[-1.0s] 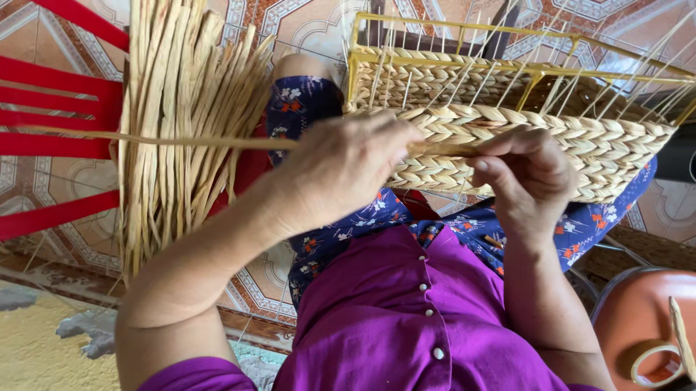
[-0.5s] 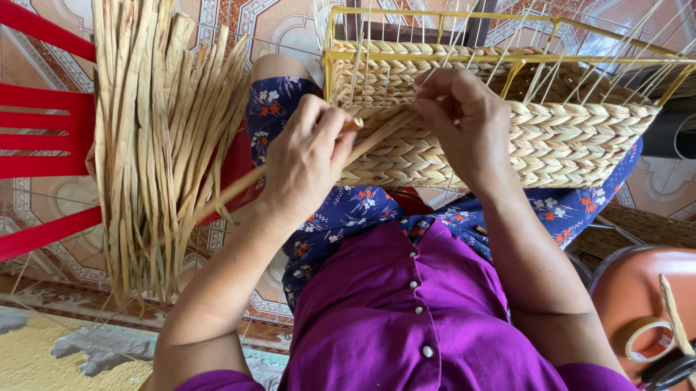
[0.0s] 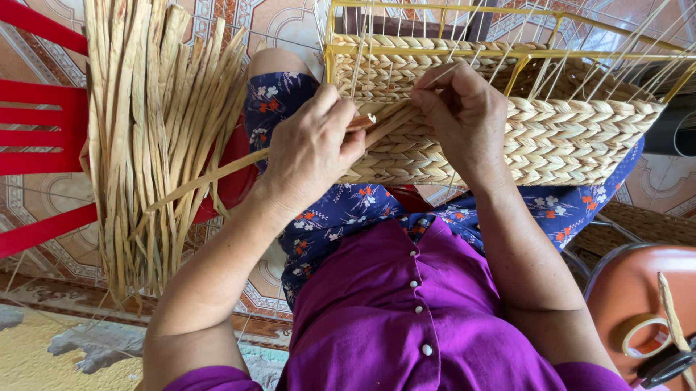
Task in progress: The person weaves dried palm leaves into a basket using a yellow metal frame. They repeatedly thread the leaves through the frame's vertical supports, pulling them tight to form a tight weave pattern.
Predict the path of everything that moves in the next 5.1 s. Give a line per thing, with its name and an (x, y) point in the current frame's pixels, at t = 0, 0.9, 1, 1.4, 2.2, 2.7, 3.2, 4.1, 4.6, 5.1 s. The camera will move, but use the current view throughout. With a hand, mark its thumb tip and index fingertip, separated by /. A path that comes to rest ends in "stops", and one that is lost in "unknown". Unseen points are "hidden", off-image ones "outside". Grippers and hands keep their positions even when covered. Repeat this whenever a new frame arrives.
long dried palm leaf strip: (241, 163) (264, 141) (263, 136) (208, 118) (242, 161) (251, 195) (250, 205) (373, 35) (374, 34) (238, 126)
left hand: (361, 125)/(344, 116) (405, 114)/(403, 103) (405, 117)/(402, 99) (399, 105)/(391, 99) (341, 54)/(368, 70) (390, 111)/(385, 109) (355, 133)/(368, 101) (358, 90)/(349, 92) (375, 105)/(368, 107) (305, 112)/(288, 116)
right hand: (417, 92)/(428, 92) (423, 127)/(432, 122) (422, 130)/(431, 125) (415, 107)/(424, 104) (392, 99)/(395, 95) (397, 88)/(391, 87) (395, 86)/(397, 79) (390, 92)/(391, 80) (382, 87)/(380, 87) (373, 98)/(374, 91)

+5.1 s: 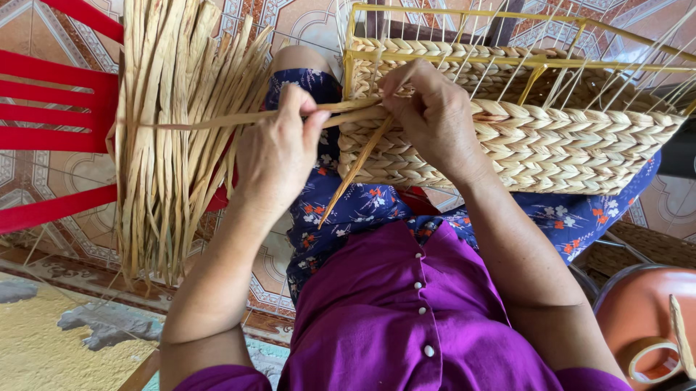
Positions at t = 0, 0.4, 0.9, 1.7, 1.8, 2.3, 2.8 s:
long dried palm leaf strip: (256, 117) (245, 117) (192, 109) (232, 157) (230, 161) (226, 233) (193, 199)
left hand: (322, 109)/(305, 111) (376, 159)/(348, 115) (348, 110)/(322, 103) (370, 89)/(377, 84) (367, 86)/(368, 82) (335, 123)/(319, 95) (326, 133)/(336, 109)
right hand: (391, 98)/(393, 91) (395, 93)/(402, 86) (369, 103)/(372, 95) (388, 93)/(395, 85) (389, 91)/(394, 84) (375, 100)/(374, 96) (372, 97)/(371, 83)

